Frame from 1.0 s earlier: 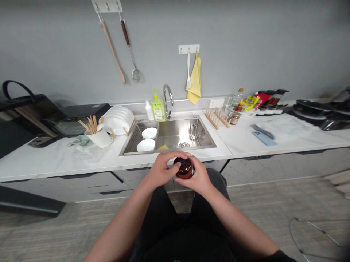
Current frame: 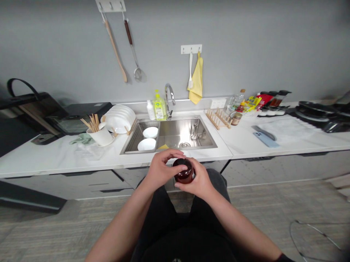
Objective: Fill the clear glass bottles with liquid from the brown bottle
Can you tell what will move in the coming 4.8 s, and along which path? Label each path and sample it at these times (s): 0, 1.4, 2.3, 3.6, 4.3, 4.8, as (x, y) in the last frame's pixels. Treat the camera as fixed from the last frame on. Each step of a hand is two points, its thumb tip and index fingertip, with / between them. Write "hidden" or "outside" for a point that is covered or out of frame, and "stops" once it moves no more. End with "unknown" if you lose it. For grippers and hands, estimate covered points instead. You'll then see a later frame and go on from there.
brown bottle: (183, 172) (104, 147) stops
black bottle cap: (180, 162) (96, 141) stops
clear glass bottle: (80, 154) (80, 154) (80, 154) (80, 163) (181, 169) (181, 168)
white pump top with tube: hidden hidden hidden (71, 162) (172, 162) (171, 163)
left hand: (187, 167)/(183, 157) (110, 144)/(97, 140) unknown
right hand: (175, 183)/(181, 160) (204, 144)/(207, 144) (206, 145)/(215, 149) (208, 146)/(215, 150) (176, 181)/(179, 158) (174, 182)/(178, 159)

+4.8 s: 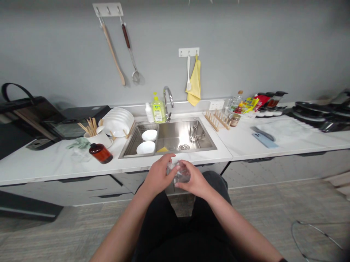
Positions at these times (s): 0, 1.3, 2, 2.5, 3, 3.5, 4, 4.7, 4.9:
brown bottle: (102, 154) (102, 154) (102, 154) (102, 154) (102, 154) (102, 154) (102, 154) (120, 157) (157, 170)
black bottle cap: (93, 146) (93, 146) (93, 146) (93, 146) (93, 146) (93, 146) (93, 146) (113, 151) (153, 161)
clear glass bottle: (182, 172) (181, 176) (184, 172) (188, 164) (192, 155) (195, 152) stops
white pump top with tube: (171, 167) (165, 165) (157, 157) (133, 171) (84, 171) (88, 163) (80, 167) hidden hidden
left hand: (176, 166)/(176, 157) (172, 165)/(171, 160) (165, 156)/(161, 159) (137, 170)/(133, 170) (90, 167)/(83, 172) (96, 162)/(92, 165) (91, 162)/(82, 159) (129, 158)/(114, 151) (164, 175)/(157, 158)
right hand: (175, 186)/(177, 163) (177, 188)/(180, 164) (180, 183)/(183, 162) (184, 171)/(190, 157) (189, 159)/(195, 150) (194, 157)/(197, 145) (194, 159)/(199, 143) (198, 168)/(198, 162) (167, 192)/(169, 158)

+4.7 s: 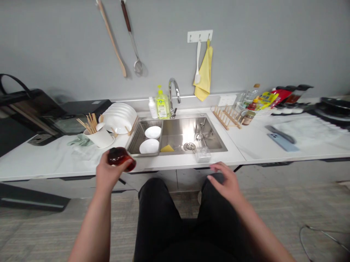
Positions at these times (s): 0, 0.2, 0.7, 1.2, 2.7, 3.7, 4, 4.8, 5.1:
brown bottle: (121, 159) (163, 178) (191, 193) (190, 192) (193, 193) (191, 184) (189, 185) (172, 192) (165, 183)
black bottle cap: (113, 154) (157, 169) (188, 185) (188, 186) (164, 167) (113, 157) stops
left hand: (131, 161)/(115, 152) (170, 184)/(162, 163) (189, 189)/(195, 179) (199, 194)/(196, 175) (172, 170)/(167, 165) (117, 158)/(113, 156) (160, 182)/(158, 170) (182, 202)/(175, 184) (175, 192)/(167, 176)
right hand: (209, 176)/(209, 169) (174, 203)/(176, 163) (184, 212)/(183, 177) (182, 213)/(184, 179) (187, 214)/(188, 181) (185, 201)/(186, 175) (182, 202)/(183, 174) (194, 195)/(198, 171) (204, 163)/(212, 143)

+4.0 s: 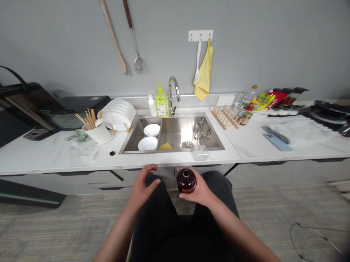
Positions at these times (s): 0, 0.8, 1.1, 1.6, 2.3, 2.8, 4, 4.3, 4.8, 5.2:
brown bottle: (186, 180) (170, 187) (164, 179) (161, 150) (171, 123) (171, 124) stops
clear glass bottle: (200, 152) (200, 152) (202, 153) (199, 140) (185, 125) (184, 127) stops
left hand: (158, 177)/(156, 166) (180, 197)/(173, 180) (173, 187)/(165, 172) (169, 153)/(163, 144) (177, 125)/(172, 118) (175, 129)/(172, 121) (173, 130)/(173, 122) stops
right hand: (179, 196)/(181, 170) (191, 190)/(195, 167) (202, 160)/(210, 141) (197, 147)/(198, 133) (183, 128)/(184, 121) (182, 131)/(183, 124) stops

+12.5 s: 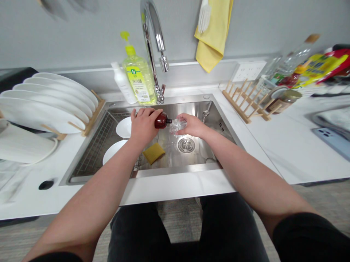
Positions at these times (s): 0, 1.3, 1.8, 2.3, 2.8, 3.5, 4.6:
brown bottle: (157, 121) (157, 120) (158, 121) (158, 120) (158, 120) (159, 120) (121, 181)
left hand: (158, 123)/(162, 111) (158, 123)/(162, 110) (158, 124)/(162, 110) (158, 124)/(162, 110) (158, 123)/(162, 110) (161, 126)/(160, 111) (138, 187)/(122, 165)
right hand: (175, 134)/(176, 121) (176, 135)/(176, 122) (176, 135)/(176, 122) (176, 135)/(176, 122) (176, 135)/(176, 121) (175, 132)/(176, 119) (178, 134)/(180, 115)

